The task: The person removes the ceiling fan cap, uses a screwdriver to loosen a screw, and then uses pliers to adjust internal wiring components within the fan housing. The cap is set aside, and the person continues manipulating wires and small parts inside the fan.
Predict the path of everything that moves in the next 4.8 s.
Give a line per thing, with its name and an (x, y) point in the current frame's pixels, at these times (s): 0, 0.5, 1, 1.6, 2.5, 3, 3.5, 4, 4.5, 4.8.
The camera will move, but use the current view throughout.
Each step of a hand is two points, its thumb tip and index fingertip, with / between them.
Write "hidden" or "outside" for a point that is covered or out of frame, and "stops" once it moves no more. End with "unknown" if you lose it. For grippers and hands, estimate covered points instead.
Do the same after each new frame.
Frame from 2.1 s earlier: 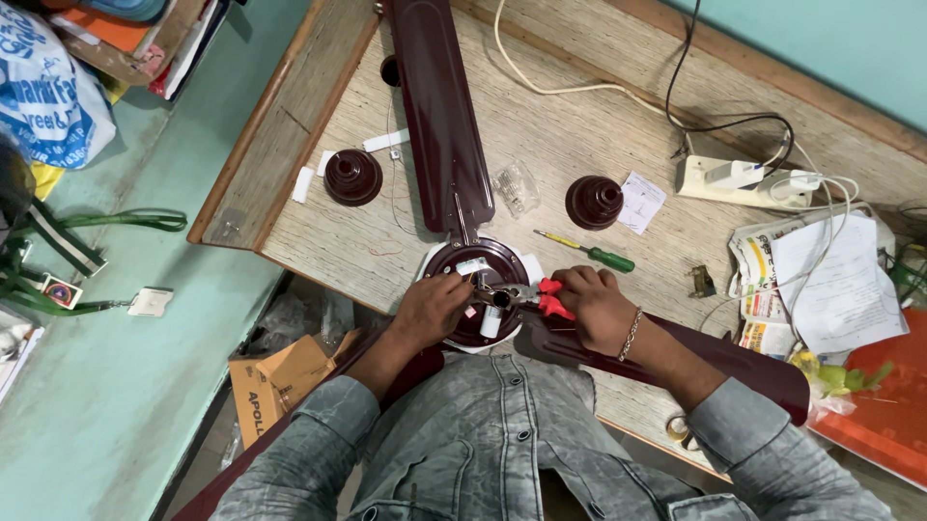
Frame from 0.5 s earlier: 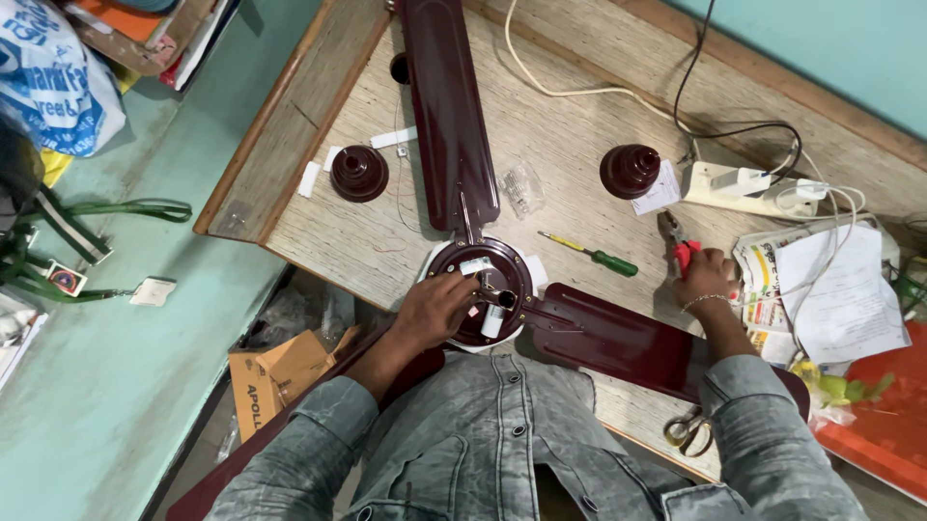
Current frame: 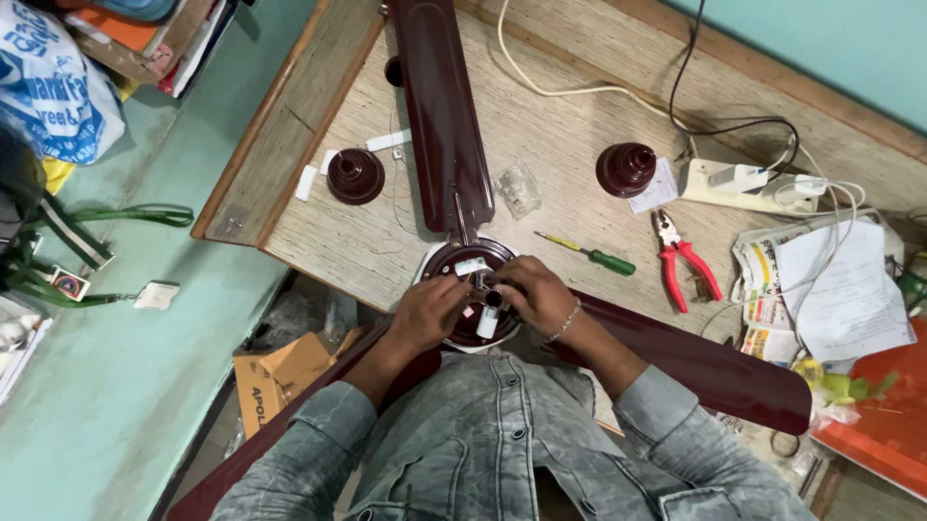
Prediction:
right hand: (498, 291)/(496, 278) (491, 307)/(490, 272) (503, 294)/(490, 281) (498, 305)/(492, 275) (519, 303)/(494, 287) (514, 299)/(493, 288) (510, 307)/(496, 294) (514, 301)/(485, 289) (509, 306)/(488, 288) (525, 273)/(528, 248)

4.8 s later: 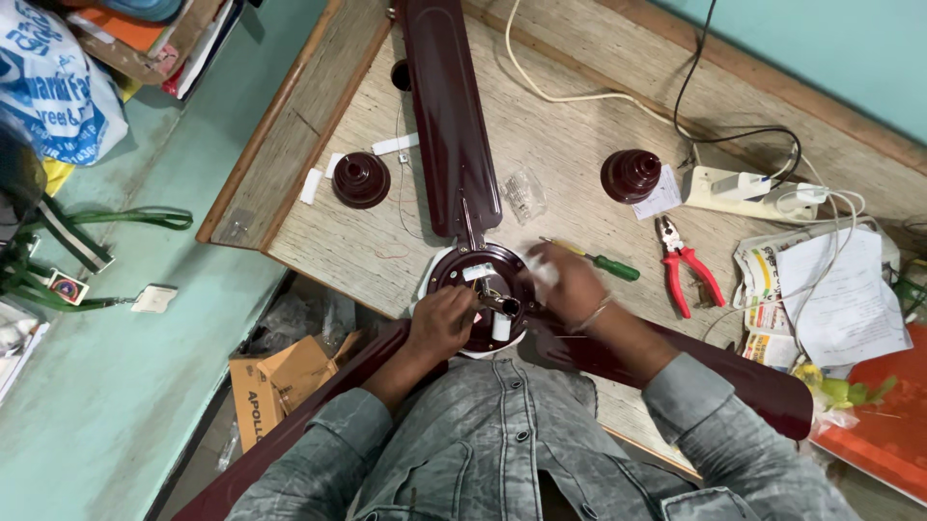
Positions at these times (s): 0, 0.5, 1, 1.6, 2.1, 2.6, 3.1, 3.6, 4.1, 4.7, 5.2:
red-handled pliers: (682, 263) (674, 257) (615, 302) (555, 302) (556, 296) (554, 296) (553, 290) (548, 301) (550, 301) (549, 294) (547, 283)
right hand: (527, 279)/(531, 255) (660, 286)/(693, 265) (631, 325)/(620, 301) (579, 327)/(562, 306) (588, 320)/(557, 294) (586, 319)/(559, 294) (567, 295)/(567, 286) (583, 323)/(551, 303) (577, 317)/(557, 309) (581, 319)/(549, 299) (573, 308)/(558, 287)

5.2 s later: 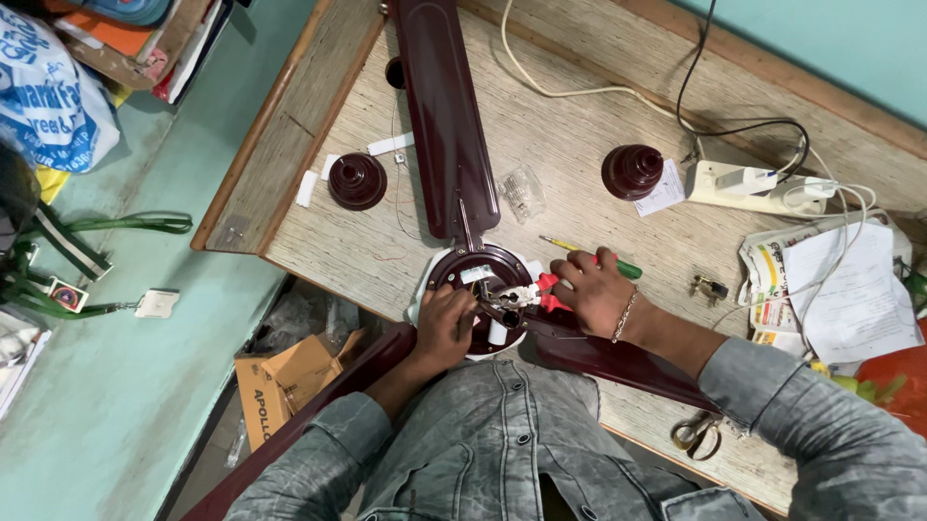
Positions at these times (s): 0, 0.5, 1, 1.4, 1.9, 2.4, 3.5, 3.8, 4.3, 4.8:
red-handled pliers: (549, 291) (562, 285) (645, 231) (656, 255) (656, 255) (656, 255) (656, 255) (656, 255) (656, 255) (644, 245)
left hand: (477, 305)/(472, 309) (476, 306)/(469, 303) (465, 300)/(462, 287) (469, 300)/(463, 288) (469, 304)/(463, 296) (470, 314)/(467, 303) (474, 318)/(468, 303) (474, 319)/(470, 306) (479, 317)/(461, 299) (473, 302)/(464, 298)
right hand: (577, 314)/(561, 293) (588, 304)/(567, 281) (653, 263)/(651, 237) (547, 275)/(544, 260) (495, 298)/(497, 293) (497, 300)/(485, 299) (494, 302)/(492, 293) (487, 294)/(490, 295) (616, 262)/(639, 240) (647, 282)/(666, 258)

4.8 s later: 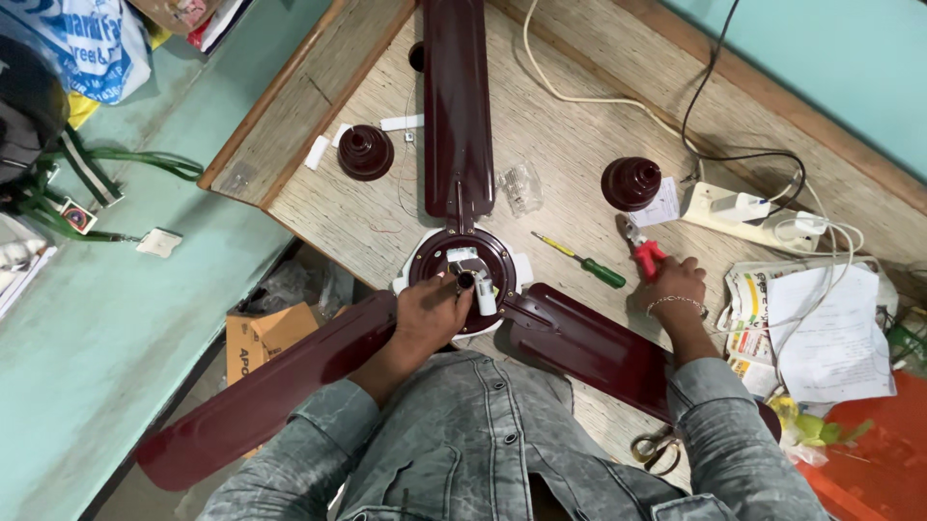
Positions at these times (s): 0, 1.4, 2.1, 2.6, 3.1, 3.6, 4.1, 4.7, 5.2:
red-handled pliers: (645, 255) (528, 306) (528, 304) (532, 303) (527, 323) (525, 322) (529, 304) stops
right hand: (641, 293)/(663, 272) (560, 341)/(542, 312) (561, 338)/(536, 307) (561, 310)/(552, 284) (538, 367)/(522, 331) (535, 367)/(516, 329) (548, 315)/(547, 294) (552, 335)/(541, 300) (557, 322)/(551, 303)

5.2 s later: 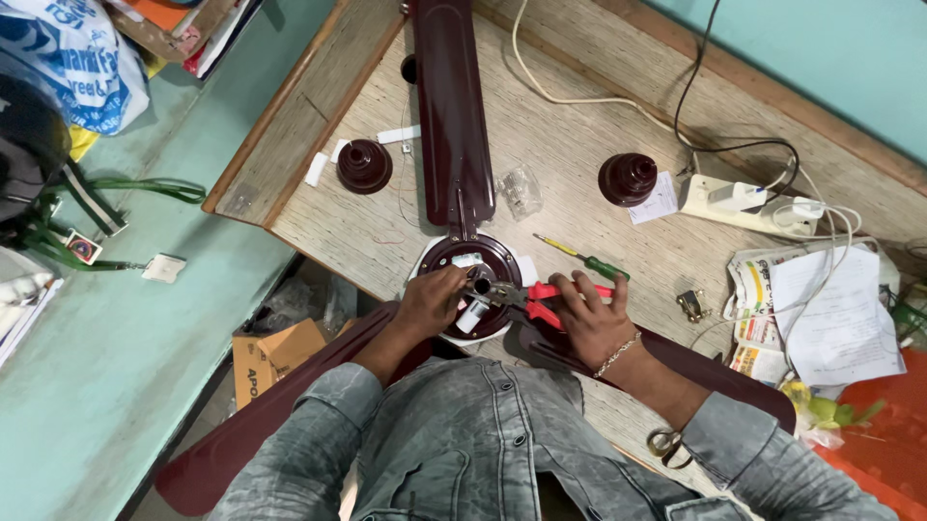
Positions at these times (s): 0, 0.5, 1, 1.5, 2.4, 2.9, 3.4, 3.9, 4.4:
red-handled pliers: (537, 301) (537, 316) (534, 318) (535, 321) (537, 309) (541, 298) (547, 295) (645, 246) (640, 253)
right hand: (564, 315)/(556, 296) (558, 362)/(534, 325) (548, 365)/(528, 341) (560, 361)/(531, 345) (577, 353)/(545, 310) (562, 309)/(557, 285) (581, 311)/(562, 287) (660, 287)/(650, 248) (488, 295)/(487, 281)

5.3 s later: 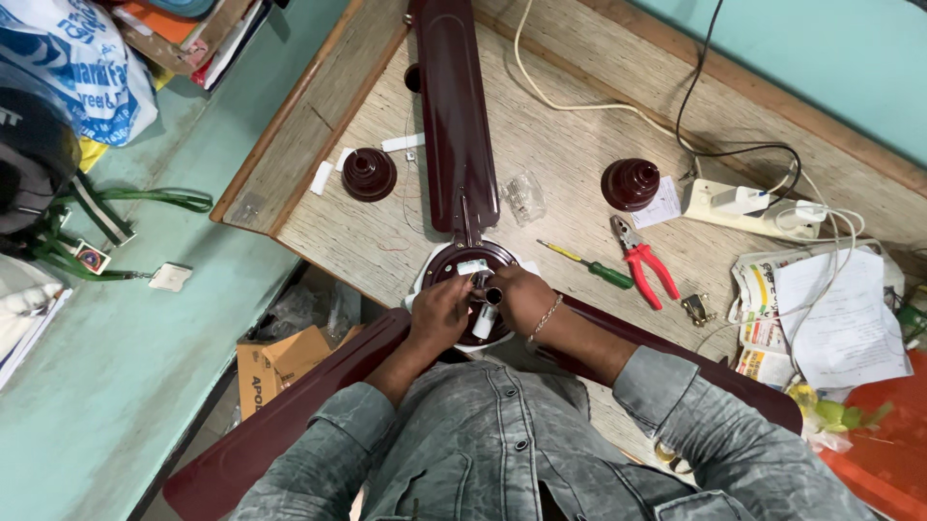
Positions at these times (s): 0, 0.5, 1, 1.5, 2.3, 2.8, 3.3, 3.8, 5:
red-handled pliers: (640, 259) (640, 259) (640, 259) (640, 259) (634, 255) (594, 291) (545, 299) stops
left hand: (467, 288)/(467, 285) (469, 294)/(467, 281) (469, 298)/(469, 287) (468, 301)/(469, 286) (487, 301)/(466, 278) (479, 302)/(462, 287) (479, 300)/(464, 286) (479, 303)/(466, 290) (469, 296)/(464, 296)
right hand: (506, 304)/(490, 287) (496, 299)/(493, 286) (499, 300)/(490, 290) (500, 301)/(492, 290) (633, 287)/(652, 260) (615, 321)/(598, 299) (575, 318)/(566, 301) (576, 311)/(564, 292) (571, 332)/(559, 301)

